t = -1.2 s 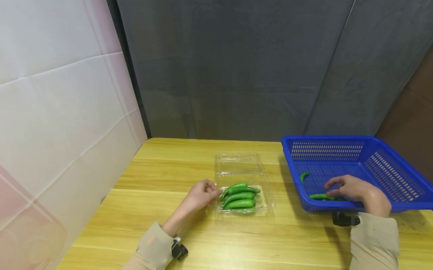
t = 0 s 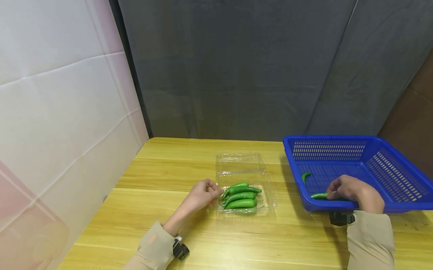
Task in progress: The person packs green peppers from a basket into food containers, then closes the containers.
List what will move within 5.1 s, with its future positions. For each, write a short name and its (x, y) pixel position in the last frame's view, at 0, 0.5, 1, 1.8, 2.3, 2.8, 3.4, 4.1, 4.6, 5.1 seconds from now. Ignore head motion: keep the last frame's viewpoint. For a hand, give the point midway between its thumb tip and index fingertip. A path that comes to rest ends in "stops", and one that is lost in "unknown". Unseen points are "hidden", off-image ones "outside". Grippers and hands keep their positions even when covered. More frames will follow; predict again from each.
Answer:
long curved green pepper: (325, 196) (322, 188) (320, 181) (318, 173) (317, 169) (315, 163) (301, 161) (290, 161) (284, 162) (274, 164)
right hand: (318, 195) (318, 189) (318, 183) (316, 175) (315, 170) (312, 164) (299, 162) (288, 163) (282, 162) (272, 165)

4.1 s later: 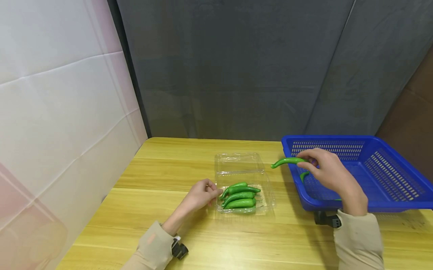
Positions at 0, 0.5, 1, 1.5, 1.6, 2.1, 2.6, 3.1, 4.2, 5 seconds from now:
long curved green pepper: (289, 160) (282, 161) (273, 164) (264, 166) (262, 167) (256, 171) (251, 175) (247, 181) (241, 191) (239, 188)
right hand: (287, 162) (281, 162) (271, 164) (263, 168) (261, 169) (254, 172) (249, 175) (244, 180) (241, 190) (240, 188)

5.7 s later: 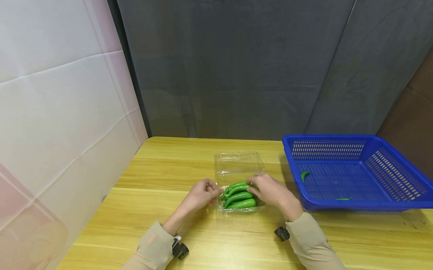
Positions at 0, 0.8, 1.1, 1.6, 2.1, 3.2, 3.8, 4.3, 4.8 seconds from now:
right hand: (237, 187) (232, 189) (231, 188) (232, 190) (232, 189) (248, 170) (263, 165) (271, 165) (278, 164)

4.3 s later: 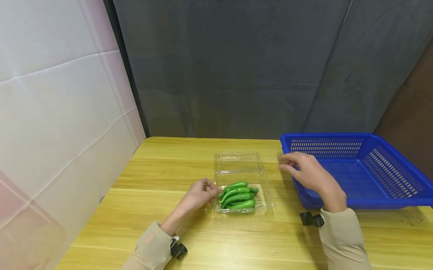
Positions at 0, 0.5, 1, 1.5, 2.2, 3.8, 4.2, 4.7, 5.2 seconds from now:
right hand: (269, 164) (276, 163) (280, 163) (285, 165) (292, 173) (300, 189) (302, 193) (306, 195) (309, 197)

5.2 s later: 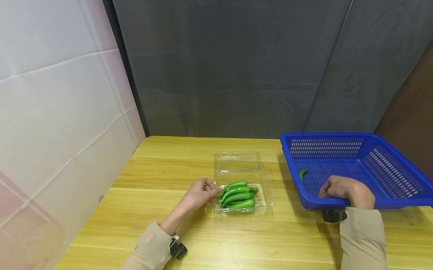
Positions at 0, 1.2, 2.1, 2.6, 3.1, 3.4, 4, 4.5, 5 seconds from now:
short dark green pepper: hidden hidden (318, 185) (317, 179) (316, 172) (314, 169) (308, 167) (303, 167) (293, 166)
right hand: (309, 197) (311, 196) (303, 184) (299, 179) (296, 172) (294, 170) (291, 168) (284, 167) (275, 167)

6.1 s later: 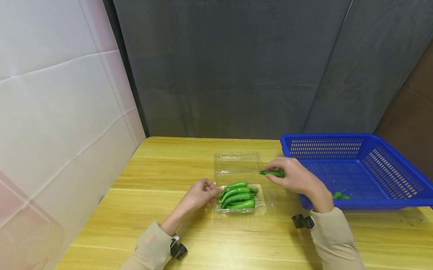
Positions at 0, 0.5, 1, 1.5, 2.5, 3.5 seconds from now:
short dark green pepper: (273, 173) (266, 176) (259, 179) (253, 182) (245, 191) (241, 194)
right hand: (255, 173) (249, 176) (243, 179) (237, 184) (231, 192) (226, 196)

